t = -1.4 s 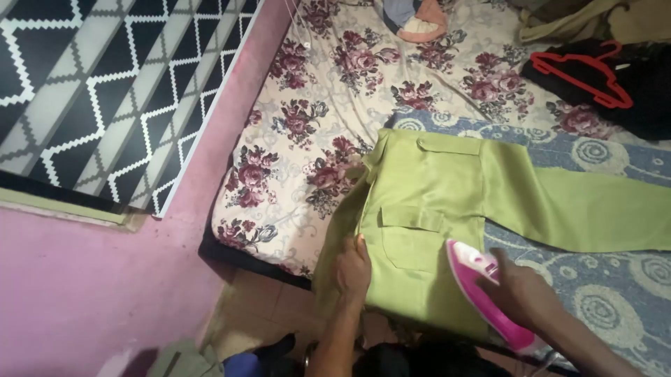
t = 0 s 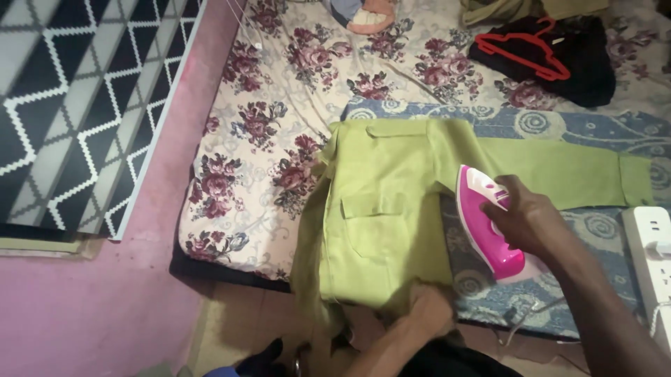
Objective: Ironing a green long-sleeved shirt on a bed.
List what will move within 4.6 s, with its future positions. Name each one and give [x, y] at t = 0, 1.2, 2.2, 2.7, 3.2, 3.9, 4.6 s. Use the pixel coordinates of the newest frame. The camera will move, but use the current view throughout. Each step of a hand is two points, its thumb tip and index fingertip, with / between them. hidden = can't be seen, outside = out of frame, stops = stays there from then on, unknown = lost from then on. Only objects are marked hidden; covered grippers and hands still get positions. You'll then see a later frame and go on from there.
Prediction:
pink and white iron: [493, 223] [437, 248] [439, 272] [431, 219] [441, 285] [433, 247] [433, 221]
left hand: [442, 316]/[438, 311] [403, 272]/[355, 219] stops
right hand: [483, 204]/[499, 182] [430, 231]/[436, 207] [433, 258]/[436, 230] [422, 200]/[427, 174] [434, 270]/[437, 240] [424, 230]/[429, 205] [430, 205]/[438, 183]

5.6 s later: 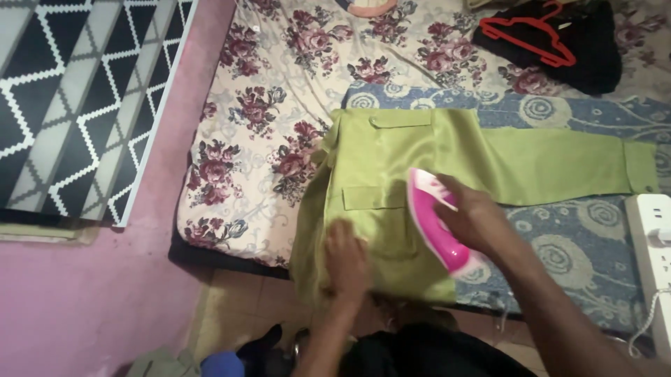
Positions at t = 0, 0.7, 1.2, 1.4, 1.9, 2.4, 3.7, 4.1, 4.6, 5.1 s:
pink and white iron: [440, 221] [391, 231] [384, 194] [402, 242] [389, 218] [445, 230] [371, 237] [445, 236] [374, 238] [438, 282]
green long-sleeved shirt: [396, 191] [396, 191] [396, 191] [396, 191] [396, 191] [396, 191] [393, 191] [392, 199] [392, 191] [391, 204]
left hand: [360, 237]/[347, 220] [352, 239]/[347, 204] [354, 239]/[349, 205] [354, 237]/[348, 205] [355, 240]/[348, 205] [356, 242]/[351, 206] [314, 227]/[326, 249] [334, 234]/[330, 244] [314, 240]/[325, 250] [320, 240]/[326, 262]
right hand: [430, 207]/[435, 177] [383, 212]/[388, 187] [374, 173]/[379, 153] [393, 230]/[397, 201] [381, 199]/[381, 175] [444, 230]/[421, 209] [361, 235]/[344, 209] [435, 232]/[418, 208] [362, 237]/[345, 214] [430, 296]/[412, 271]

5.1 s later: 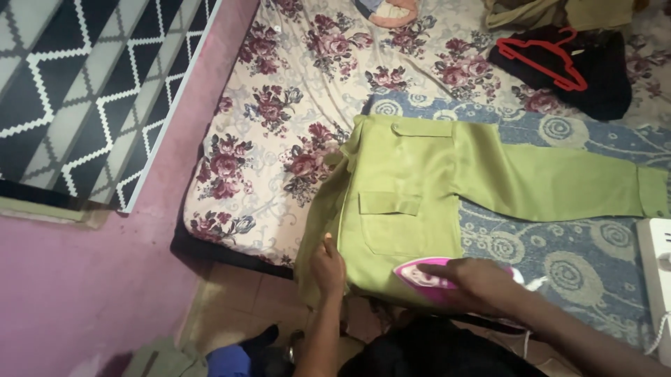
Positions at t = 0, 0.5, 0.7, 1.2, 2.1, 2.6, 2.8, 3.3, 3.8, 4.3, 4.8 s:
pink and white iron: [449, 281] [409, 278] [449, 281] [395, 274] [405, 272] [547, 313] [574, 298] [645, 276] [655, 317] [634, 303] [574, 275]
green long-sleeved shirt: [409, 199] [404, 197] [413, 197] [409, 196] [402, 194] [451, 193] [472, 191] [499, 196] [508, 211] [522, 198] [489, 164]
left hand: [330, 235]/[334, 258] [321, 243]/[326, 251] [323, 236]/[327, 245] [338, 242]/[338, 249] [330, 241]/[325, 248] [460, 250]/[433, 250] [456, 252]/[445, 255] [511, 274]/[504, 273] [490, 153]/[484, 143] [575, 134]/[580, 100] [367, 176]/[348, 184]
right hand: [441, 294]/[423, 269] [401, 292]/[386, 256] [444, 293]/[422, 261] [386, 284]/[372, 250] [399, 283]/[383, 248] [533, 299]/[522, 263] [571, 291]/[557, 251] [652, 259]/[661, 227] [664, 299]/outside [639, 289]/[655, 264] [578, 264]/[593, 237]

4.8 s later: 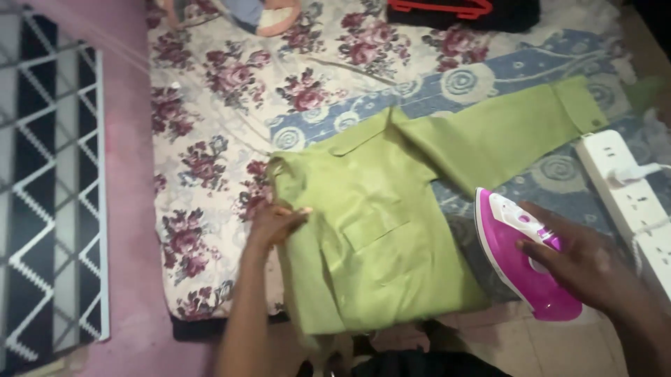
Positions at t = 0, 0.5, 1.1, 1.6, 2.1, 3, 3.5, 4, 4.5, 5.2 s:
pink and white iron: [524, 253] [399, 302] [363, 296] [388, 340] [358, 269] [346, 242] [361, 298] [346, 264] [386, 352] [326, 276]
green long-sleeved shirt: [377, 215] [378, 214] [387, 211] [389, 215] [404, 195] [400, 180] [391, 201] [392, 194] [390, 212] [395, 203]
left hand: [307, 215]/[293, 230] [302, 200]/[297, 199] [332, 208]/[324, 208] [334, 207]/[324, 202] [333, 198]/[327, 196] [332, 199]/[328, 195] [332, 201]/[330, 198] [329, 197]/[324, 199] [330, 208]/[320, 202] [311, 171]/[308, 166]
right hand: [522, 243]/[529, 205] [395, 293]/[386, 254] [354, 284]/[350, 253] [382, 329]/[374, 290] [346, 252]/[346, 223] [330, 226]/[335, 197] [351, 284]/[351, 251] [332, 248]/[336, 216] [378, 340]/[376, 299] [316, 259]/[322, 228]

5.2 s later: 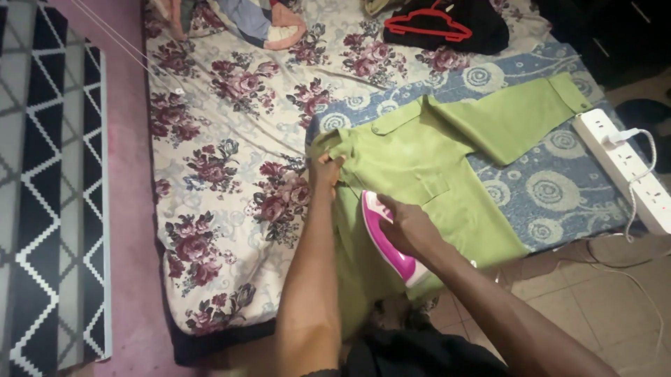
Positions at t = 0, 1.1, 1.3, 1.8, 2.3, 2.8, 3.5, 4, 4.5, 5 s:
pink and white iron: [390, 237] [433, 315] [432, 314] [427, 305] [513, 308] [529, 238] [550, 267] [481, 210] [546, 291] [526, 256]
green long-sleeved shirt: [419, 186] [420, 197] [419, 194] [414, 194] [430, 194] [416, 195] [413, 199] [403, 196] [415, 195] [413, 186]
left hand: [342, 160]/[335, 158] [363, 183]/[355, 170] [364, 182]/[355, 171] [356, 187]/[345, 178] [394, 220]/[363, 197] [402, 283]/[387, 289] [395, 294]/[381, 295] [389, 287]/[383, 287] [478, 235]/[475, 216] [423, 179]/[415, 153]
right hand: [381, 220]/[381, 193] [426, 311]/[421, 275] [426, 310]/[419, 270] [422, 296]/[410, 269] [505, 302]/[490, 263] [526, 225]/[523, 197] [551, 254]/[552, 226] [477, 190]/[479, 166] [545, 272]/[550, 244] [527, 242]/[532, 216]

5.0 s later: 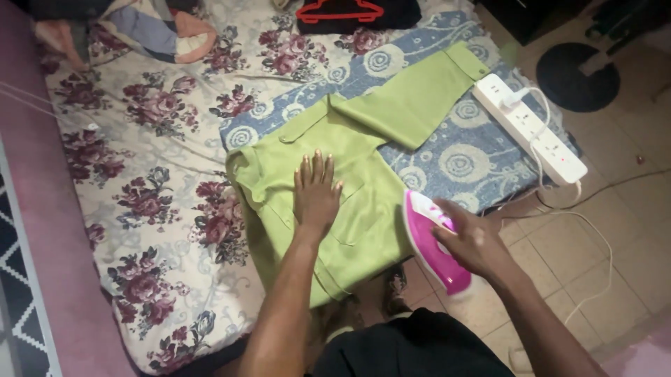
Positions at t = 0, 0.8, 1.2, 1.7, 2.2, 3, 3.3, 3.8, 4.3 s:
pink and white iron: [436, 242] [425, 252] [426, 251] [377, 193] [423, 233] [364, 225] [328, 223] [395, 196] [384, 201]
left hand: [339, 181]/[327, 156] [333, 188]/[322, 162] [342, 183]/[342, 157] [333, 171]/[343, 151] [334, 170]/[333, 146] [325, 242]/[308, 218] [311, 240]/[292, 220] stops
right hand: [434, 229]/[438, 201] [422, 241]/[421, 216] [423, 241]/[424, 213] [371, 176]/[370, 158] [421, 219]/[420, 200] [356, 211]/[357, 184] [317, 209]/[312, 188] [386, 176]/[389, 154] [376, 185]/[382, 161]

